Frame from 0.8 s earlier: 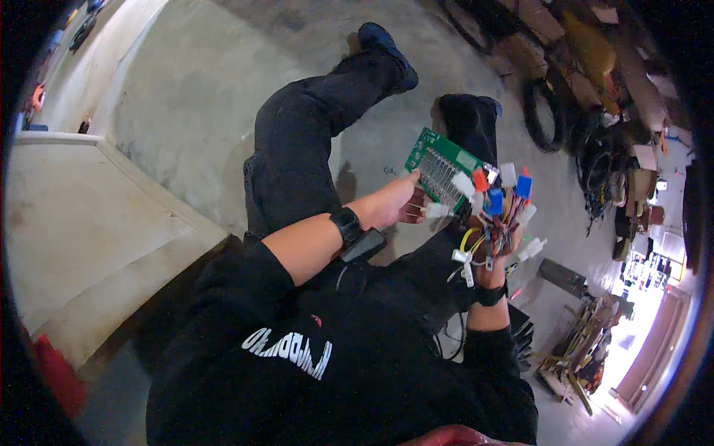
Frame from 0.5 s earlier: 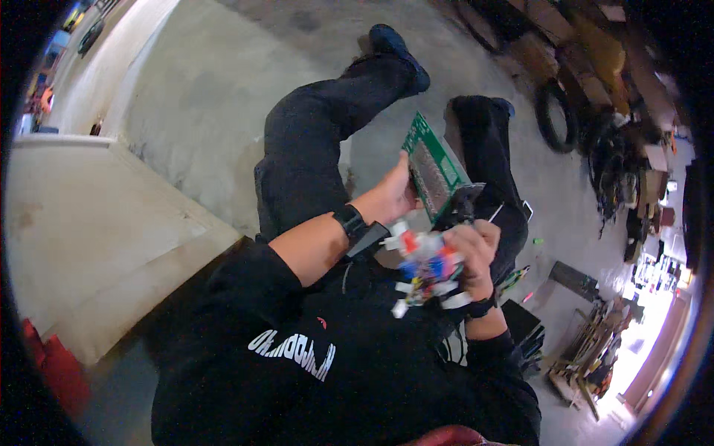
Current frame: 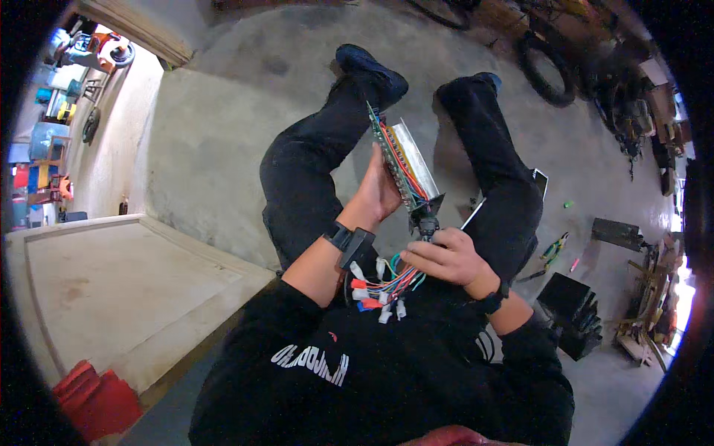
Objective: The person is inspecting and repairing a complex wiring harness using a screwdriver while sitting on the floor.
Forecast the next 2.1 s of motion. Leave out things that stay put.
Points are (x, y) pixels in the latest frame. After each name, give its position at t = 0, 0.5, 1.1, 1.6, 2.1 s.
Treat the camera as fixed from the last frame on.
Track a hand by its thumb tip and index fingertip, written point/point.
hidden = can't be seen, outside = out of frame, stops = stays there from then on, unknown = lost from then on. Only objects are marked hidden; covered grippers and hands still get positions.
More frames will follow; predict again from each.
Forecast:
green circuit board with wiring harness: (409, 181) (388, 142) (411, 50) (410, 25) (505, 84)
black-handled screwdriver: (469, 220) (487, 217) (556, 235) (638, 302) (671, 221)
left hand: (375, 143)/(410, 146) (333, 110)/(373, 107) outside outside outside/(500, 26)
right hand: (423, 261)/(406, 255) (437, 240)/(419, 230) (545, 236)/(557, 216) (645, 293)/(657, 289) unknown

